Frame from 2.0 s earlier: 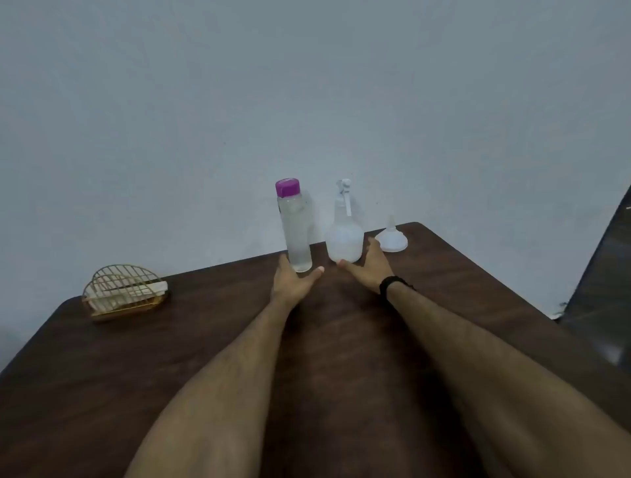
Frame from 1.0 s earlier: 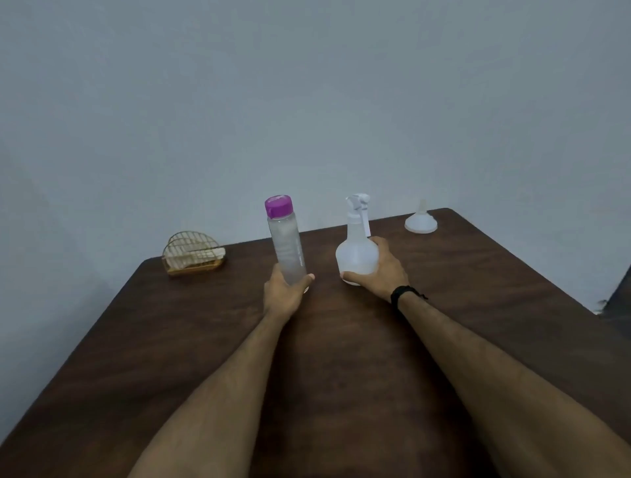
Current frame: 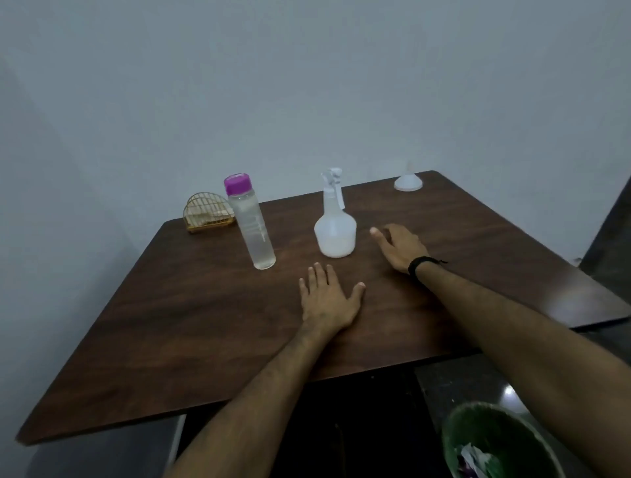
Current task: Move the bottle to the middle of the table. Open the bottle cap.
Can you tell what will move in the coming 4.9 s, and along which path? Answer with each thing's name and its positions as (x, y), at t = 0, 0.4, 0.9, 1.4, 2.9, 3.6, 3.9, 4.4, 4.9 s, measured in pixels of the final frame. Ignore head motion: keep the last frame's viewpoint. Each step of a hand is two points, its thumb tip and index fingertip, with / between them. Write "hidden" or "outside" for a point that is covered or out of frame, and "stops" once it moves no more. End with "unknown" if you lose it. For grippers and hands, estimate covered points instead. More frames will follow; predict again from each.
white plastic funnel: (408, 181) (408, 181) (408, 181) (406, 191) (402, 234) stops
left hand: (360, 281)/(325, 263) (431, 251)/(401, 231) (404, 218)/(386, 207) (405, 218)/(385, 207) (249, 193)/(222, 183) (262, 183)/(246, 175) (251, 192)/(246, 168) (251, 188)/(238, 161) (255, 180)/(238, 156)
right hand: (371, 228)/(384, 233) (416, 232)/(434, 216) (404, 185)/(426, 175) (397, 200)/(407, 185) (241, 251)/(265, 218) (247, 244)/(262, 220) stops

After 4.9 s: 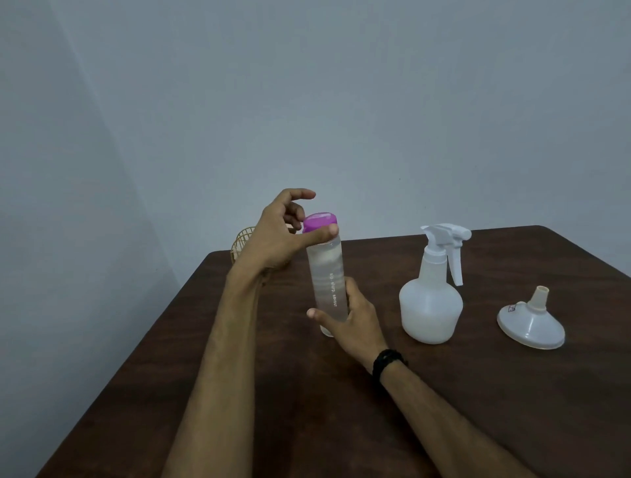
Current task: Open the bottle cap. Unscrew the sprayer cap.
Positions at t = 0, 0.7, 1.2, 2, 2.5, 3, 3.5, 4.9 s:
purple bottle cap: (319, 223) (321, 225) (323, 225) (311, 206) (249, 338) (239, 373) (233, 376) (233, 376)
left hand: (337, 230)/(315, 195) (336, 236)/(322, 196) (344, 241)/(323, 198) (333, 207)/(321, 188) (267, 346)/(252, 316) (263, 373)/(232, 337) (385, 373)/(365, 327) (447, 258)/(447, 248)
right hand: (309, 308)/(330, 277) (308, 308)/(328, 279) (308, 308)/(328, 279) (308, 309)/(328, 283) (310, 311)/(329, 284) (318, 317)/(345, 285) (424, 304)/(453, 305) (414, 308)/(430, 270)

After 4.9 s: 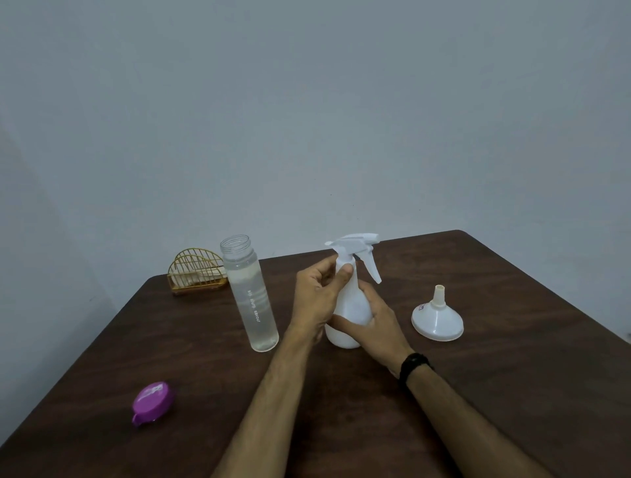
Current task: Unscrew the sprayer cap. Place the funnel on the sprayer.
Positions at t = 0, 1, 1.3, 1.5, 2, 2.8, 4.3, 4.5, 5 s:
white spray bottle body: (349, 309) (343, 313) (342, 313) (342, 312) (340, 311) (344, 318) (326, 329) (327, 333) (329, 338)
white trigger sprayer head with tube: (354, 246) (342, 252) (339, 252) (342, 251) (337, 219) (105, 86) (163, 355) stops
left hand: (352, 267)/(353, 257) (354, 269)/(341, 255) (347, 269)/(338, 265) (348, 270)/(343, 257) (343, 237)/(332, 237) (156, 120)/(163, 135) (219, 301)/(194, 297) (324, 308)/(296, 287) (343, 309)/(324, 308)
right hand: (326, 316)/(346, 278) (322, 323)/(346, 282) (322, 323)/(342, 280) (323, 322)/(343, 281) (323, 322)/(341, 285) (324, 335)/(339, 289) (308, 354)/(326, 301) (308, 364)/(323, 305) (377, 299)/(374, 283)

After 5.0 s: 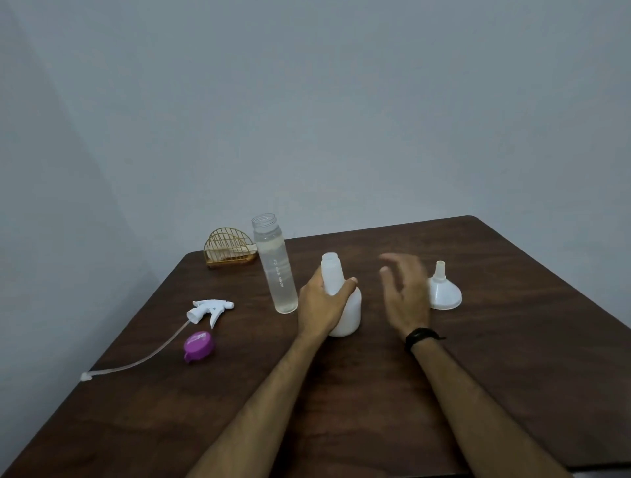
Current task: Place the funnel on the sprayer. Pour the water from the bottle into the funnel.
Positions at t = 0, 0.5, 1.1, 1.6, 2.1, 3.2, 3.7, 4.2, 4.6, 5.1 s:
clear water bottle: (276, 265) (276, 265) (276, 265) (276, 265) (276, 265) (278, 264) (324, 263) (356, 266) (345, 262) (344, 245)
white spray bottle body: (342, 303) (342, 304) (343, 303) (343, 304) (342, 304) (251, 327) (283, 320) (298, 324) stops
white plastic funnel: (443, 291) (414, 278) (364, 223) (328, 220) (325, 241) (227, 265) (263, 256) (284, 257) stops
left hand: (354, 277)/(338, 277) (354, 279)/(336, 275) (352, 280)/(337, 283) (356, 278)/(336, 268) (352, 277)/(339, 272) (261, 300)/(242, 292) (294, 293)/(275, 281) (324, 288)/(282, 259) (320, 262)/(276, 234) (314, 256)/(278, 236)
right hand: (383, 269)/(381, 257) (412, 266)/(417, 263) (354, 246)/(375, 230) (322, 251)/(338, 227) (324, 271)/(338, 236) (259, 279)/(277, 255) (308, 278)/(320, 258) (338, 281)/(350, 260) (329, 278)/(338, 254) (344, 266)/(352, 241)

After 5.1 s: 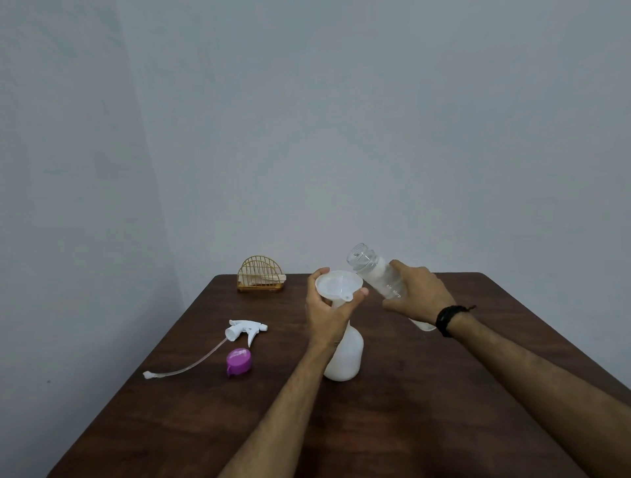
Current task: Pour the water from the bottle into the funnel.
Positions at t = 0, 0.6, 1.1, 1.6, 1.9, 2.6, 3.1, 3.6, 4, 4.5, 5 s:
clear water bottle: (388, 284) (393, 275) (398, 271) (401, 270) (400, 271) (403, 273) (403, 272) (404, 269) (404, 269) (405, 265) (407, 264)
right hand: (384, 302)/(393, 281) (396, 290)/(394, 266) (402, 285)/(400, 261) (406, 282)/(402, 257) (408, 282)/(404, 258) (410, 282)/(404, 259) (409, 279)/(405, 258) (410, 274)/(405, 254) (412, 271)/(405, 252) (414, 268)/(407, 249) (414, 267)/(407, 246)

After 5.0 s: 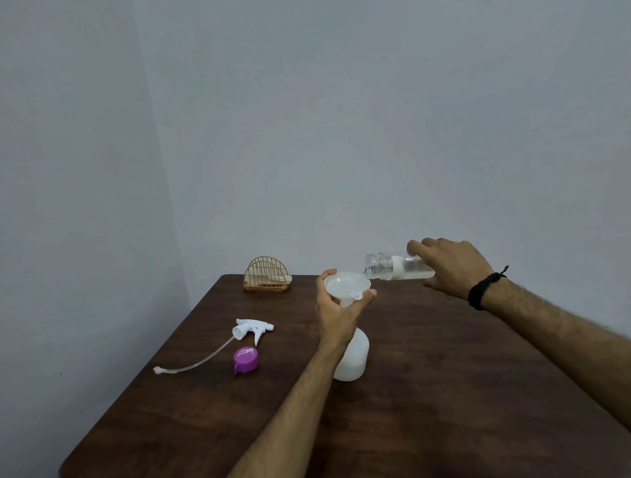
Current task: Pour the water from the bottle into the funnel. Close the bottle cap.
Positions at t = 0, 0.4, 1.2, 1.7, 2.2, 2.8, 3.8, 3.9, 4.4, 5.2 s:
clear water bottle: (414, 267) (415, 265) (416, 260) (418, 256) (416, 248) (413, 243) (408, 225) (408, 224) (413, 244) (413, 316)
right hand: (421, 270)/(414, 250) (421, 268)/(415, 248) (425, 261)/(414, 242) (426, 257)/(414, 238) (423, 253)/(411, 230) (431, 242)/(412, 231) (424, 211)/(401, 212) (421, 211)/(398, 212) (441, 239)/(408, 232) (394, 340)/(398, 305)

